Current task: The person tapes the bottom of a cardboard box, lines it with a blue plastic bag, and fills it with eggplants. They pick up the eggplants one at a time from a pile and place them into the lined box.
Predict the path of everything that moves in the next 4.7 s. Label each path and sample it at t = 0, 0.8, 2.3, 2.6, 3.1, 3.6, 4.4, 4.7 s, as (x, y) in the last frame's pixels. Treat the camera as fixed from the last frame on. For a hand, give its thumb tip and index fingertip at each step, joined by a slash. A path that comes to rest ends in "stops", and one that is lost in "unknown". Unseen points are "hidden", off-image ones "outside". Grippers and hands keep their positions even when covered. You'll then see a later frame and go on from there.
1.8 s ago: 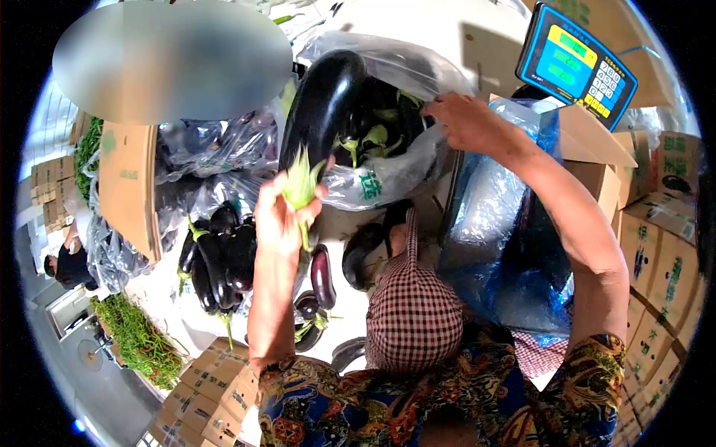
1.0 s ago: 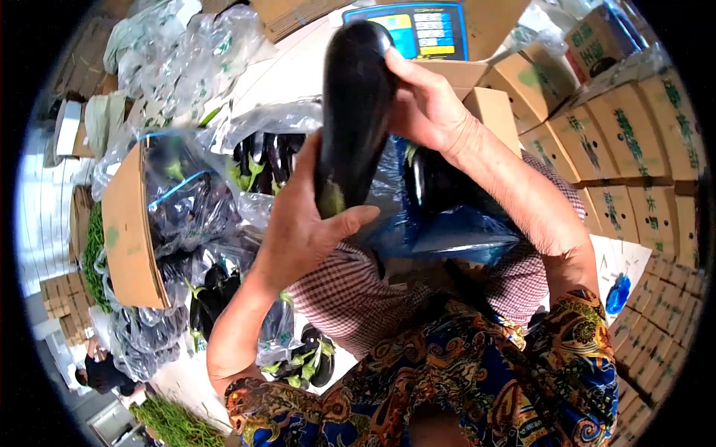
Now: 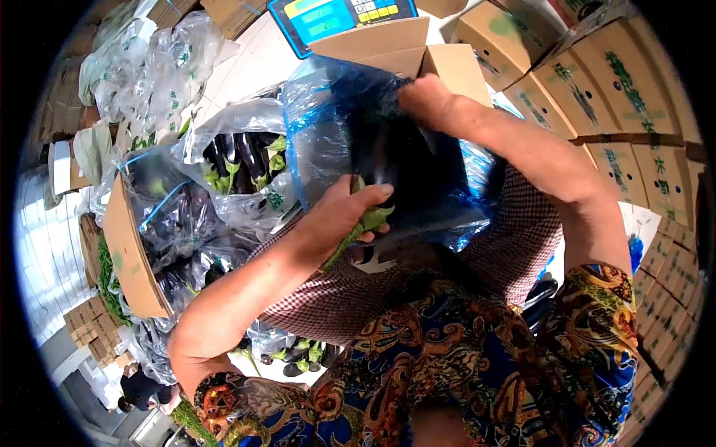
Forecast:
straight dark eggplant: (383, 162) (414, 117) stops
thick curved eggplant: hidden hidden hidden hidden hidden (280, 169) (204, 133) (313, 75)
clear plastic bag with green print: (241, 162) (241, 162) (241, 165) (258, 169) (260, 177) (258, 176) (243, 164) (243, 164)
blue plastic liner bag: (386, 162) (403, 143) (425, 140) (395, 133) stops
left hand: (388, 186)/(379, 197) (439, 160)/(408, 130) (274, 114)/(269, 117) (284, 211)/(275, 217) (283, 206)/(284, 197) (263, 169)/(262, 157) (118, 174)/(124, 186) (193, 102)/(208, 97)
right hand: (421, 109)/(409, 96) (480, 21)/(475, 28) (477, 26)/(468, 12) (383, 45)/(376, 43) (301, 180)/(300, 178) (307, 170)/(306, 165) (211, 165)/(211, 132) (298, 145)/(304, 70)

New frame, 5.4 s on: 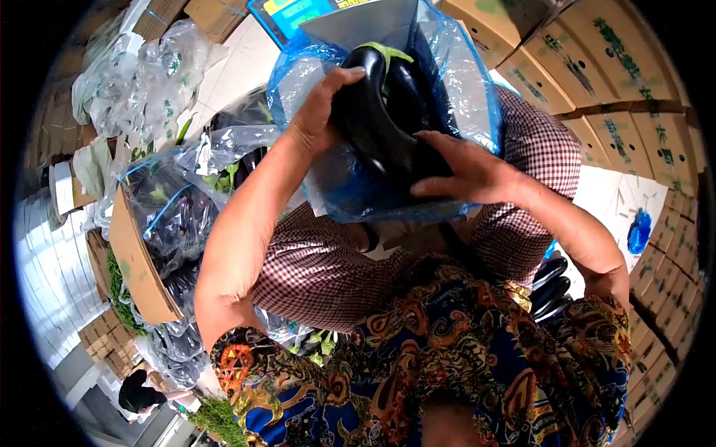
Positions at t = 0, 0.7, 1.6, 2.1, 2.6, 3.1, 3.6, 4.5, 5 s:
thick curved eggplant: (369, 123) (374, 120) (372, 134) (343, 130) stops
slender dark eggplant: hidden hidden hidden hidden (286, 175) (247, 193) (237, 143) (419, 103) (181, 147)
clear plastic bag with green print: (235, 151) (235, 151) (235, 151) (235, 151) (249, 176) (257, 166) stops
blue plastic liner bag: (386, 123) (382, 128) (379, 131) (347, 127) stops
left hand: (359, 67)/(381, 84) (385, 106)/(372, 75) (387, 99)/(369, 66) (250, 186)/(248, 177) (271, 177)/(262, 165) (197, 207)/(195, 202) (190, 208)/(157, 185) (278, 151)/(291, 66) (133, 266)/(131, 221)
right hand: (419, 197)/(420, 135) (407, 194)/(421, 194) (417, 192)/(433, 193) (365, 176)/(366, 165) (286, 190)/(282, 189) (248, 193)/(249, 174) (201, 115)/(205, 129) (381, 84)/(330, 100) (131, 191)/(144, 170)

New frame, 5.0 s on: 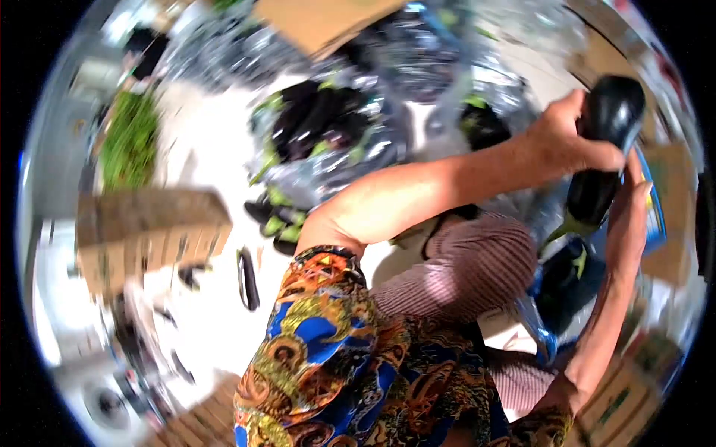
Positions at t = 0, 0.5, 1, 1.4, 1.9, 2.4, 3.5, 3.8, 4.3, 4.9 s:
slender dark eggplant: (602, 145) (298, 290) (321, 290) stops
long curved eggplant: hidden hidden hidden hidden (504, 171) (504, 171) (496, 172) (513, 117) (575, 155) (653, 278)
clear plastic bag with green print: (492, 123) (492, 123) (492, 123) (495, 143) (477, 165) (467, 168) (469, 162) (473, 173) (507, 120) (507, 120)
left hand: (618, 163)/(606, 121) (289, 281)/(295, 281) (234, 263)/(234, 260) (464, 196)/(480, 175) (425, 227)/(428, 229) (453, 189)/(441, 190) (464, 194)/(459, 176) (452, 111)/(472, 141) (485, 92)/(496, 143) (647, 214)/(636, 229)
right hand: (645, 176)/(624, 143) (541, 235)/(539, 222) (526, 233)/(524, 222) (516, 237)/(516, 236) (507, 204)/(502, 193) (494, 222)/(495, 221) (495, 229)/(495, 230) (502, 217)/(502, 216) (567, 181)/(601, 140) (648, 312)/(630, 284)

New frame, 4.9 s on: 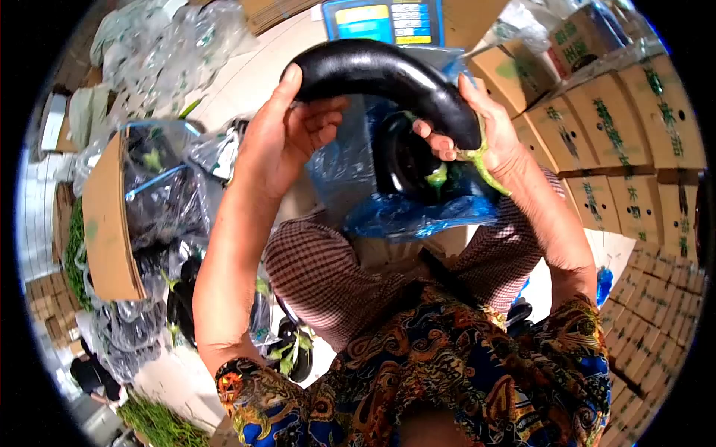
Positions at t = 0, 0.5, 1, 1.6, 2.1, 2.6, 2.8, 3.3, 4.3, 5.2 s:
long curved eggplant: (380, 73) (445, 117) (424, 134) (408, 133) (435, 132) (427, 137) (407, 153) (407, 153) hidden hidden
scarred eggplant: hidden hidden hidden hidden hidden hidden hidden hidden (311, 177) (200, 219)
clear plastic bag with green print: (229, 156) (229, 156) (229, 156) (229, 156) (229, 156) (229, 156) (229, 156) (266, 182) (270, 180) (270, 192)
blue plastic liner bag: (403, 151) (403, 151) (418, 151) (417, 148) (417, 150) (414, 151) stops
left hand: (293, 70)/(328, 79) (426, 83)/(418, 97) (416, 99)/(413, 114) (418, 114)/(385, 102) (443, 122)/(410, 91) (424, 117)/(415, 94) (372, 86)/(361, 64) (249, 160)/(255, 166) (314, 169)/(307, 168) (191, 228)/(196, 207)
right hand: (467, 70)/(413, 95) (448, 167)/(449, 97) (464, 242)/(456, 222) (461, 245)/(456, 220) (454, 240)/(448, 224) (460, 218)/(453, 200) (463, 128)/(464, 101) (436, 42)/(442, 46) (324, 165)/(319, 161) (252, 221)/(245, 204)

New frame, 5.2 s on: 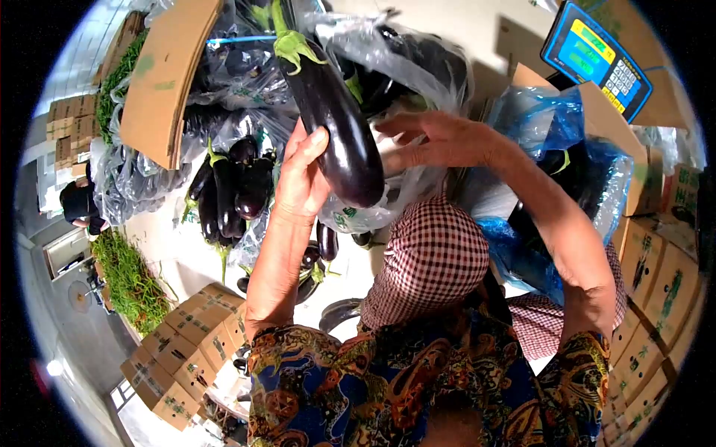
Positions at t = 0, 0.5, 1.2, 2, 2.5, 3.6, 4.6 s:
scarred eggplant: (333, 123) (430, 84) (506, 89) (597, 159) (579, 193) (543, 156) (540, 163)
blue plastic liner bag: (548, 190) (548, 190) (548, 190) (554, 197) (539, 178) (541, 187) (538, 195)
left hand: (319, 131)/(330, 103) (344, 103)/(267, 37) (532, 193)/(492, 103) (578, 227)/(582, 197) (528, 247)/(546, 222) (585, 102)/(573, 102) (586, 117)/(576, 121)
right hand: (396, 162)/(386, 133) (529, 114)/(474, 112) (617, 132)/(565, 120) (651, 177)/(623, 157) (602, 205)/(579, 208) (553, 141)/(569, 140) (526, 226)/(528, 205)

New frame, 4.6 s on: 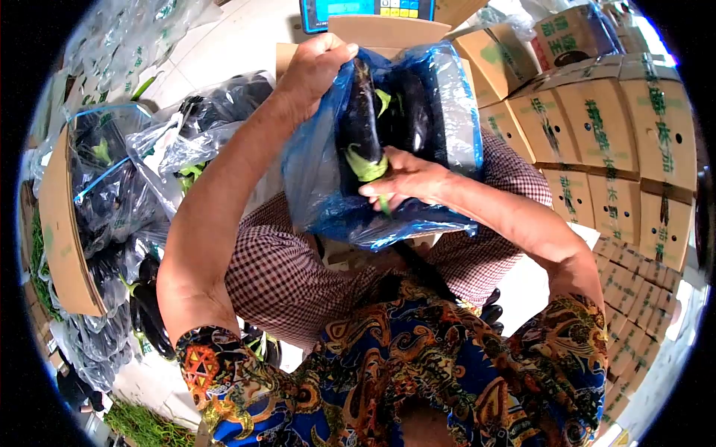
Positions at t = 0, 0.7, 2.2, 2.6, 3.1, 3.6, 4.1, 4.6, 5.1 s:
scarred eggplant: (360, 123) (373, 118) (389, 104) (394, 96) stops
blue plastic liner bag: (383, 151) (385, 144) (391, 139) (401, 121) (395, 139) (395, 139) (399, 136) (405, 137) (412, 142)
left hand: (354, 48)/(349, 60) (346, 61)/(342, 69) (340, 50)/(335, 44) (408, 108)/(425, 90) (403, 140)/(413, 129) (385, 140)/(404, 119) (421, 184)/(420, 174) (433, 165)/(446, 158) (416, 166)/(439, 147)
right hand: (365, 192)/(366, 170) (366, 130)/(380, 118) (414, 117)/(429, 79) (440, 112)/(445, 89) (439, 118)/(443, 95) (445, 160)/(443, 143) (457, 188)/(452, 179) (469, 210)/(453, 200) (431, 119)/(407, 144)

